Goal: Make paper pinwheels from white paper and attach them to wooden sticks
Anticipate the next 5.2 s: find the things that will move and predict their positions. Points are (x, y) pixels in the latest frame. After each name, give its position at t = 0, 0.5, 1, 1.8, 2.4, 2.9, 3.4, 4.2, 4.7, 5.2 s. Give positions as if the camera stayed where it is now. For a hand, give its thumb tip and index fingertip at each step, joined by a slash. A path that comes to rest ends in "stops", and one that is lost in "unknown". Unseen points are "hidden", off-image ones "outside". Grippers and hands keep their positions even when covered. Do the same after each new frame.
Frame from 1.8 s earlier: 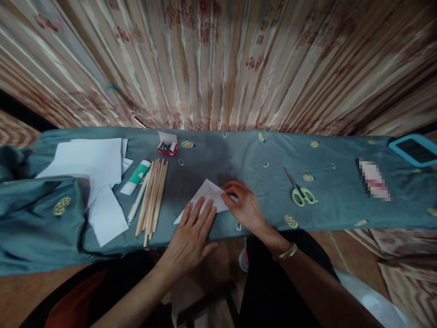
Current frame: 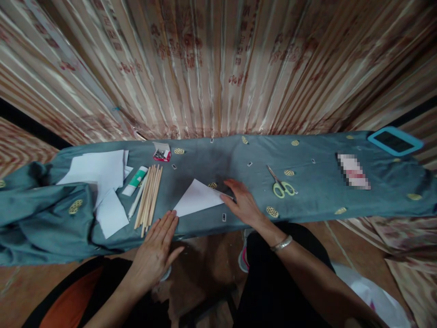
white square paper sheet with diagonal folds: (198, 198) (202, 196) (186, 184) (167, 174) (157, 168) (170, 168) (172, 169) (171, 169) (173, 171) (175, 171)
green-handled scissors: (280, 185) (280, 185) (280, 185) (278, 183) (218, 200) (214, 201) stops
left hand: (183, 245)/(180, 218) (179, 245)/(179, 219) (215, 193)/(215, 190) (192, 179)/(184, 173) (181, 171)/(174, 163) (194, 175)/(188, 167) (197, 177)/(192, 171) (197, 178)/(191, 171) (198, 180)/(192, 171) (199, 182)/(194, 175)
right hand: (222, 196)/(221, 183) (224, 199)/(224, 189) (212, 196)/(212, 190) (280, 189)/(282, 184) (219, 199)/(212, 198) (211, 209)/(202, 204) (210, 211)/(203, 207) (207, 214)/(204, 208) stops

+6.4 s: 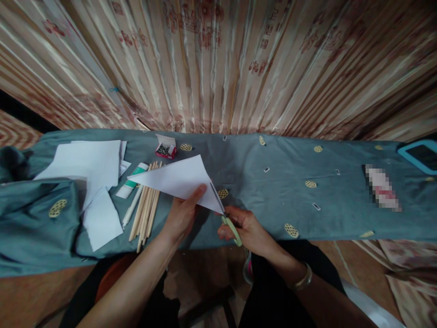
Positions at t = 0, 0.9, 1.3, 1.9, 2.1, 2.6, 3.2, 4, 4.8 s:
white square paper sheet with diagonal folds: (184, 179) (186, 181) (188, 179) (192, 180) (192, 180) (195, 182) (196, 183) (200, 185) (171, 191)
green-handled scissors: (225, 217) (226, 216) (230, 217) (231, 216) (231, 216) (234, 219) (235, 219) (239, 225) (293, 188)
left hand: (209, 184)/(204, 180) (212, 187)/(205, 182) (213, 185)/(205, 180) (215, 189)/(207, 183) (215, 188)/(206, 182) (218, 190)/(210, 185) (220, 191)/(212, 188) (224, 193)/(216, 192) (201, 201)/(188, 185)
right hand: (214, 233)/(215, 221) (213, 229)/(215, 218) (217, 229)/(220, 221) (215, 226)/(215, 214) (215, 225)/(215, 213) (216, 223)/(217, 212) (216, 223)/(216, 211) (217, 222)/(217, 209) (292, 194)/(297, 189)

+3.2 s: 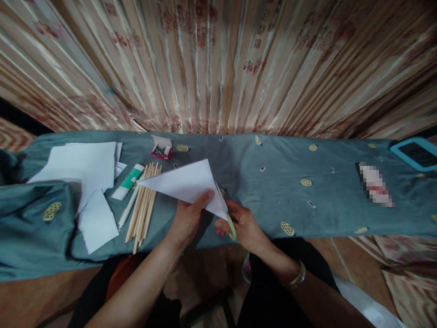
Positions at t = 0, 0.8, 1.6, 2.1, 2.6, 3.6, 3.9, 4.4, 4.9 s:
white square paper sheet with diagonal folds: (191, 183) (195, 186) (167, 192) (167, 203) (175, 217) (204, 232) (212, 229) (215, 231) (209, 241)
green-handled scissors: (229, 219) (233, 224) (288, 187) (290, 186) (301, 190) (301, 190) (301, 190) (296, 185) (293, 184)
left hand: (216, 191)/(208, 188) (219, 193)/(212, 193) (196, 201)/(184, 185) (192, 216)/(187, 198) (195, 232)/(192, 213) (221, 254)/(217, 227) (216, 222)/(213, 215) (214, 208)/(210, 210) (208, 204)/(210, 204)
right hand: (211, 223)/(212, 211) (212, 222)/(213, 209) (287, 192)/(293, 188) (291, 189)/(294, 190) (267, 183)/(266, 177) (226, 215)/(219, 206) (225, 214)/(227, 215) (283, 186)/(283, 179) (295, 190)/(295, 186)

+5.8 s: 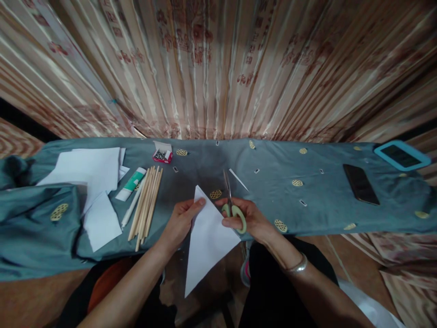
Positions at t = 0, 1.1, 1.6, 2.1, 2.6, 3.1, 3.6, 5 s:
white square paper sheet with diagonal folds: (208, 239) (208, 241) (207, 240) (206, 240) (209, 241) (210, 235) (202, 206) (199, 208)
green-handled scissors: (232, 210) (226, 226) (224, 228) (225, 226) (225, 224) (248, 200) (288, 188) (298, 194)
left hand: (209, 200)/(210, 212) (207, 202)/(205, 210) (209, 204)/(207, 213) (211, 204)/(209, 213) (213, 205)/(211, 214) (209, 198)/(209, 204) (184, 192)/(182, 187) (185, 205)/(177, 180)
right hand: (220, 225)/(216, 207) (219, 240)/(220, 237) (217, 242)/(213, 230) unknown

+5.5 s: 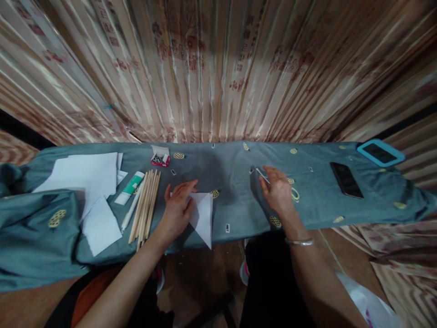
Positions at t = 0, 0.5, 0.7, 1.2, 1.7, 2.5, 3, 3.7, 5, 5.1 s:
white square paper sheet with diagonal folds: (202, 214) (201, 197) (204, 202) (211, 209) (202, 201) (162, 165) (158, 149) (188, 157) stops
green-handled scissors: (294, 192) (294, 192) (294, 192) (294, 192) (285, 187) (221, 220) (210, 216) (216, 207) stops
left hand: (192, 201)/(200, 183) (182, 203)/(189, 205) (181, 208)/(187, 208) (198, 209)/(196, 194) (196, 189)/(191, 189) (154, 165)/(144, 156) (148, 156)/(141, 152) (177, 162)/(169, 157) (178, 163)/(171, 160) (180, 164)/(174, 161)
right hand: (261, 179)/(260, 169) (229, 213)/(214, 199) (230, 208)/(218, 201) (233, 203)/(232, 198) (287, 192)/(287, 187) (229, 222)/(220, 210) (213, 221)/(203, 214) (215, 219)/(206, 205) stops

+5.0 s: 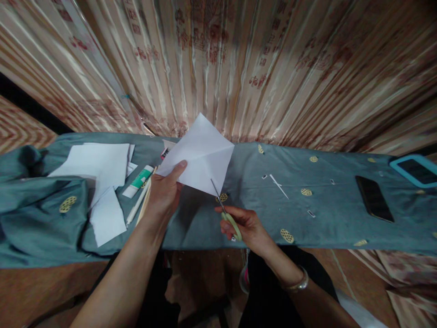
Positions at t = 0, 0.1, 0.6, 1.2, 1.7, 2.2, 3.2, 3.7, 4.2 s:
white square paper sheet with diagonal folds: (200, 157) (202, 158) (205, 159) (209, 163) (212, 166) (214, 167) (215, 190) (240, 182) (218, 182)
green-handled scissors: (225, 215) (225, 214) (226, 212) (227, 210) (229, 209) (232, 209) (271, 194) (268, 192) (252, 190)
left hand: (189, 162)/(183, 157) (191, 163)/(185, 159) (195, 163)/(188, 158) (199, 166)/(192, 159) (203, 168)/(196, 162) (205, 170)/(199, 163) (206, 183)/(202, 180) (214, 188)/(228, 186) (224, 193)/(216, 184)
right hand: (220, 226)/(215, 210) (219, 226)/(215, 210) (220, 223)/(216, 209) (221, 220)/(220, 208) (221, 216)/(219, 208) (223, 215)/(219, 208) (255, 206)/(259, 188) (250, 191)/(255, 186) (232, 194)/(238, 187)

